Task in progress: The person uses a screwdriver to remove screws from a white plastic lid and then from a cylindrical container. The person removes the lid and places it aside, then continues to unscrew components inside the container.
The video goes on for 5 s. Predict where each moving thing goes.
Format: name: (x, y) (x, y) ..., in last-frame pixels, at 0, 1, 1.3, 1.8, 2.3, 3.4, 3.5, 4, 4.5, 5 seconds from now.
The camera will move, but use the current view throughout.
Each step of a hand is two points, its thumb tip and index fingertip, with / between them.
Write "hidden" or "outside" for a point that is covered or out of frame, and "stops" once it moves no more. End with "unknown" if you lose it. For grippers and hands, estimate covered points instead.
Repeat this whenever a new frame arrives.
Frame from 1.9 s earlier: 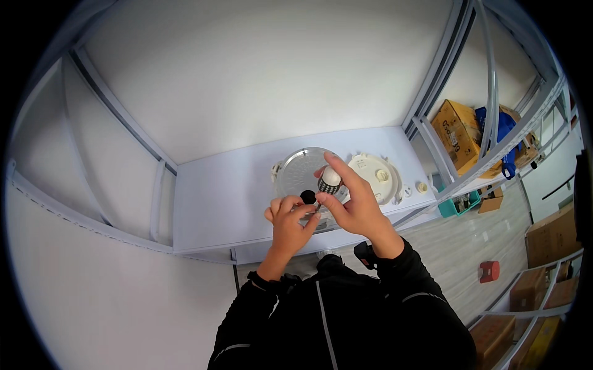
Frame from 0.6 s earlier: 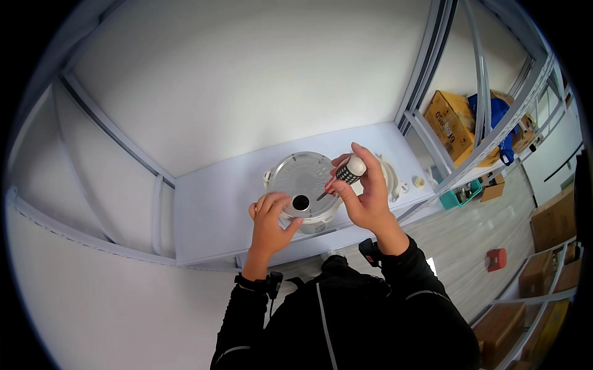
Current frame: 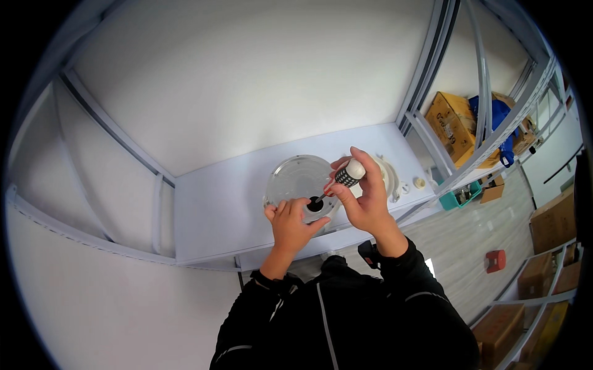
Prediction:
screwdriver with stars-and-stripes handle: (343, 179) (324, 195) (323, 195) (319, 197) (316, 197) (313, 200) stops
left hand: (326, 220)/(309, 203) (309, 222)/(304, 217) stops
right hand: (332, 189)/(346, 149) (316, 206)/(321, 168) (314, 208)/(319, 169) (310, 210)/(313, 172) (304, 208)/(311, 170) (318, 204)/(310, 180) (317, 204)/(309, 180) (311, 206)/(307, 181) (315, 202)/(310, 179) (319, 201)/(313, 175)

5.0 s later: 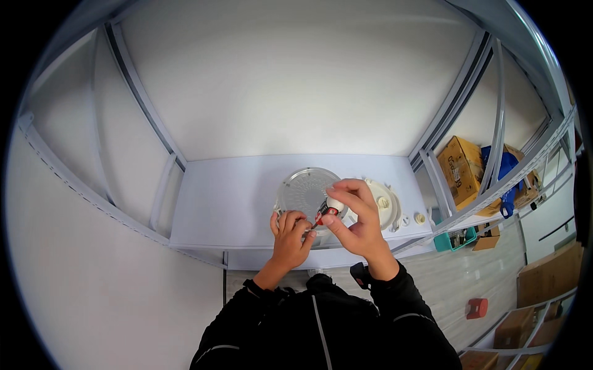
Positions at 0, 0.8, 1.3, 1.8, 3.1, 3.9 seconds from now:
right hand: (330, 212)/(331, 188) (325, 219)/(331, 188) (325, 216)/(329, 183) (329, 209)/(333, 182) (331, 211)/(333, 176) (328, 208)/(339, 177)

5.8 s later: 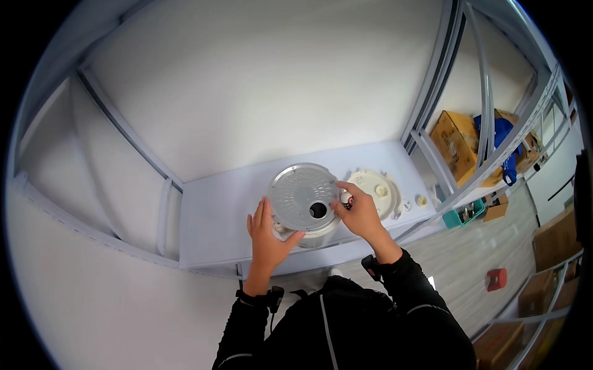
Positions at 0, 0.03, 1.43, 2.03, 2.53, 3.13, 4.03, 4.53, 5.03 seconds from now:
screwdriver with stars-and-stripes handle: (347, 199) (348, 198) (267, 247) (267, 243) (290, 233) (319, 196) (313, 194) (375, 170) (382, 174)
round metal inner lid plate: (304, 197) (303, 197) (247, 235) stops
white plastic lid ring: hidden hidden (306, 201) (306, 201) (306, 201) (306, 201) (307, 202) (305, 198) (263, 210)
left hand: (302, 234)/(266, 200) (301, 234)/(265, 200) (244, 263)/(223, 236) (248, 257)/(230, 230) (264, 233)/(258, 208) (308, 237)/(296, 230) (310, 237)/(300, 231) (315, 237)/(304, 233) (293, 242)/(288, 239)
right hand: (333, 204)/(338, 186) (333, 204)/(338, 185) (261, 253)/(262, 239) (261, 247)/(265, 232) (274, 232)/(285, 216) (308, 197)/(317, 188) (302, 195)/(309, 185) (397, 156)/(403, 154) (407, 163)/(414, 159)

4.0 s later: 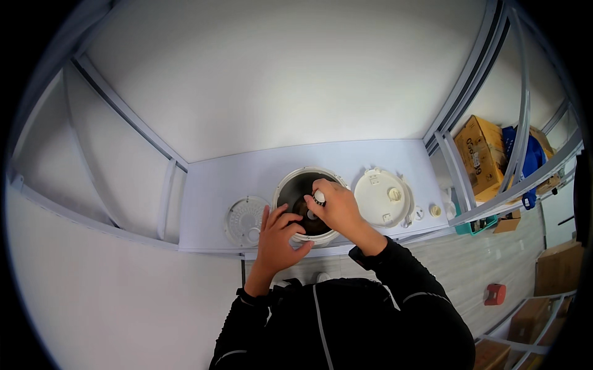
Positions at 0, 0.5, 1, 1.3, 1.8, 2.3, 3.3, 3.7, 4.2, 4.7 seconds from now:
screwdriver with stars-and-stripes handle: (318, 198) (390, 181) (397, 189) (409, 188) (373, 201) (365, 202) (350, 210) (346, 235) (349, 263) (342, 261)
white cylindrical cooker body: (310, 206) (310, 206) (310, 206) (310, 206) (310, 206) (306, 199) (307, 193) stops
white plastic lid ring: (310, 204) (309, 200) (261, 211) (305, 198) (313, 203) (304, 197) (307, 190) stops
left hand: (310, 242)/(300, 235) (315, 243)/(304, 237) (290, 248)/(286, 243) (311, 242)/(299, 238) (304, 236)/(291, 212) (317, 238)/(298, 221) (326, 231)/(315, 211) (328, 231)/(319, 208) (330, 254)/(329, 248) (337, 242)/(340, 246)
right hand: (306, 198)/(314, 188) (417, 168)/(424, 167) (427, 181)/(436, 178) (437, 192)/(451, 189) (396, 200)/(409, 194) (385, 195)/(399, 189) (350, 207)/(370, 199) (344, 254)/(343, 228) (349, 276)/(353, 259) (344, 275)/(346, 260)

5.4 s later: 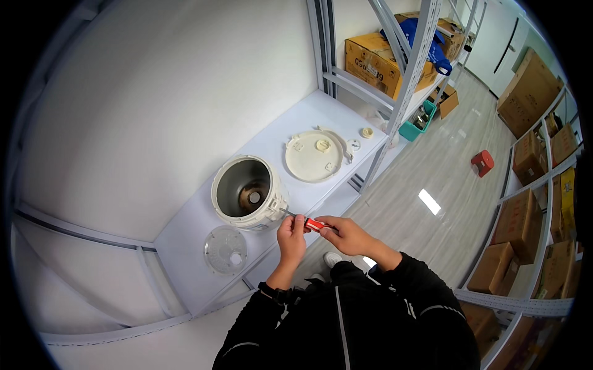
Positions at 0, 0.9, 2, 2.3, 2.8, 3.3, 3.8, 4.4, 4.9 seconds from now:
left hand: (299, 214)/(305, 221) (295, 214)/(305, 218) (297, 215)/(304, 219) (300, 216)/(306, 215) (306, 215)/(305, 219) (305, 216)/(306, 211) stops

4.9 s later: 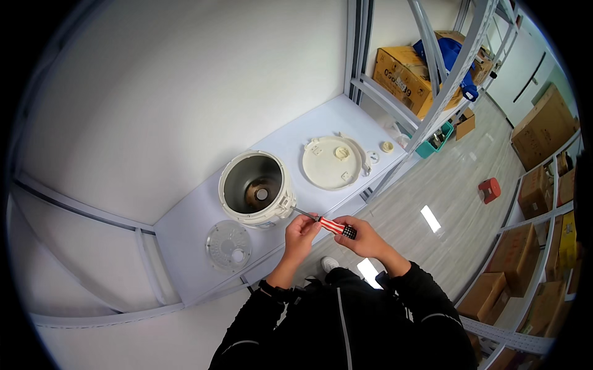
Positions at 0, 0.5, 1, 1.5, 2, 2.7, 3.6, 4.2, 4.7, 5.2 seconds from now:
screwdriver with stars-and-stripes handle: (330, 225) (331, 224) (347, 220) (368, 210) (367, 191) (328, 183) (261, 212) (263, 211) (262, 212) (296, 205)
small white plastic hinge cover: (285, 205) (285, 205) (285, 205) (285, 205) (285, 205) (285, 205) (286, 206) (289, 207) (313, 210) (320, 193)
left hand: (316, 223)/(316, 215) (291, 208)/(300, 204) (307, 208)/(311, 209) (328, 201)/(327, 202) (318, 202)/(316, 201) (327, 191)/(316, 179) (271, 217)/(262, 204) (270, 217)/(263, 205) (279, 212)/(273, 202) (312, 206)/(302, 200)
right hand: (335, 240)/(333, 224) (338, 238)/(335, 222) (355, 233)/(351, 219) (376, 220)/(372, 207) (375, 201)/(369, 188) (338, 195)/(331, 176) (284, 227)/(292, 192) (283, 221)/(294, 192) (325, 215)/(306, 188) (330, 193)/(323, 183)

